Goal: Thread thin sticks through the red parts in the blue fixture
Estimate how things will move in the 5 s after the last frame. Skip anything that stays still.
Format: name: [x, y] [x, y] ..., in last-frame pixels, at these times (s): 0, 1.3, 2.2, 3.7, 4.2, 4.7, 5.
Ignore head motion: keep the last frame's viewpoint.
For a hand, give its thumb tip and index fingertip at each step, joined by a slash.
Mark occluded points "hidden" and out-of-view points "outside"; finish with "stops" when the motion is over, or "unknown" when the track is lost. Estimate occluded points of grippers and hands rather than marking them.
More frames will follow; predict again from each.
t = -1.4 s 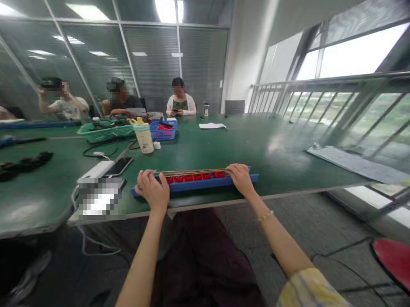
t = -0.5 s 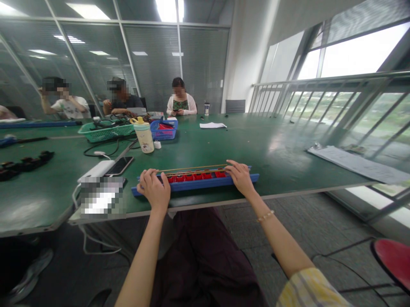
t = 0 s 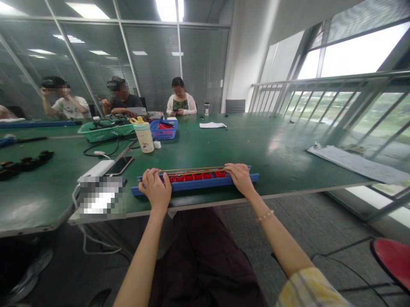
left hand: [166, 175]/[162, 172] [165, 176]/[163, 173] [166, 175]/[167, 172] [173, 177]/[173, 174] stops

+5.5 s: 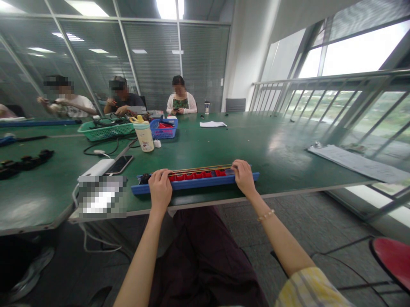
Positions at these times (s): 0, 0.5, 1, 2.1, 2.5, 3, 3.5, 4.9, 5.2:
right hand: [233, 168]/[231, 168] [232, 168]/[230, 168] [231, 169]/[229, 169] [237, 165]/[234, 163] [241, 163]/[239, 162] [239, 164]/[236, 161] [231, 168]/[228, 165] [232, 169]/[226, 166] [231, 168]/[227, 168]

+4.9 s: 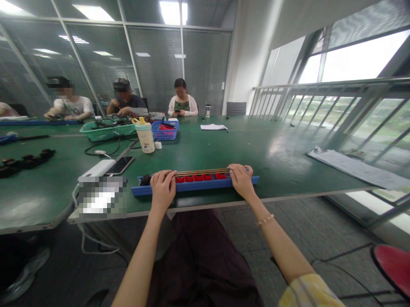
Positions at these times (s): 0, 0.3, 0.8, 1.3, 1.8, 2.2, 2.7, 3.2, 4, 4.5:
thin brass-colored stick: [202, 170] [202, 170] [203, 170] [205, 168] [207, 169] [211, 168] [217, 168] [222, 168] [232, 167] [234, 167]
right hand: [232, 172]/[227, 169] [231, 171]/[228, 171] [232, 171]/[229, 171] [236, 169]/[234, 169] [238, 168]/[241, 168] [239, 168]/[238, 166] [253, 165]/[250, 165] [261, 165]/[257, 164] [266, 167]/[265, 166] [263, 168]/[270, 169]

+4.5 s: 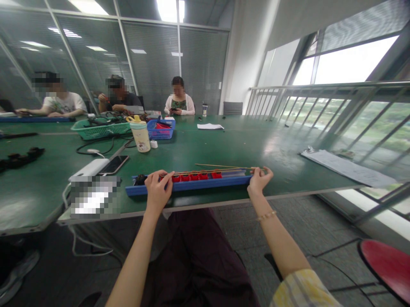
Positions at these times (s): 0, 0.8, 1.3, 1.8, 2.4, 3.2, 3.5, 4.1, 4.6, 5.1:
left hand: [170, 180]/[174, 173] [170, 179]/[174, 173] [170, 180]/[174, 173] [170, 180]/[174, 173] [170, 180]/[173, 173] [169, 179]/[167, 172] [169, 178]/[164, 171] [168, 178]/[162, 172] [164, 180]/[164, 173] [166, 179]/[168, 175]
right hand: [258, 168]/[264, 168] [262, 168]/[268, 167] [256, 170]/[255, 172] [253, 170]/[253, 175] [262, 169]/[260, 165] [240, 170]/[237, 166] [239, 171]/[236, 168] [238, 173]/[234, 169] [239, 172]/[235, 169] [242, 171]/[237, 167]

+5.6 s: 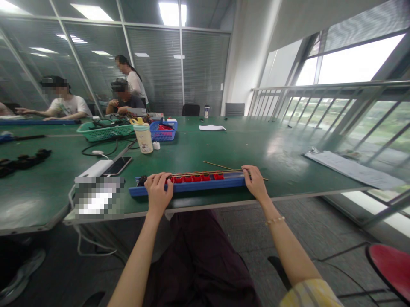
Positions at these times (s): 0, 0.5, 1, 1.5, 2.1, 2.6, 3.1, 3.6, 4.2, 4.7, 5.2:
thin brass-colored stick: [202, 172] [204, 172] [205, 172] [207, 171] [210, 171] [213, 171] [224, 171] [233, 162] [241, 164] [239, 166] [236, 170]
right hand: [245, 172]/[240, 169] [246, 171]/[240, 169] [246, 171]/[241, 171] [247, 171]/[242, 169] [248, 170]/[243, 169] [250, 169]/[247, 172] [264, 169]/[260, 171] [272, 169]/[267, 173] [270, 169]/[266, 174] [269, 173]/[265, 172] [259, 178]/[255, 176]

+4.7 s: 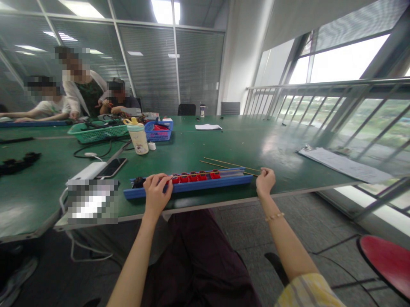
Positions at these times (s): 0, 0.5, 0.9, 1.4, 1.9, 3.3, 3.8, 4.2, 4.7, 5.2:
thin brass-colored stick: [190, 173] [190, 173] [190, 173] [190, 173] [190, 173] [194, 172] [198, 172] [202, 171] [210, 171] [224, 160]
left hand: [170, 182]/[172, 178] [171, 182]/[172, 178] [170, 182]/[172, 178] [170, 182]/[172, 177] [166, 180]/[163, 175] [161, 181]/[163, 178] [165, 182]/[167, 179] stops
right hand: [265, 171]/[261, 170] [255, 176]/[250, 174] [259, 175]/[253, 170] [243, 169]/[241, 169] [240, 171]/[237, 168] [238, 173]/[234, 171] [238, 172]/[235, 171] [240, 171]/[236, 172] [250, 168]/[244, 168] [257, 167]/[252, 167]

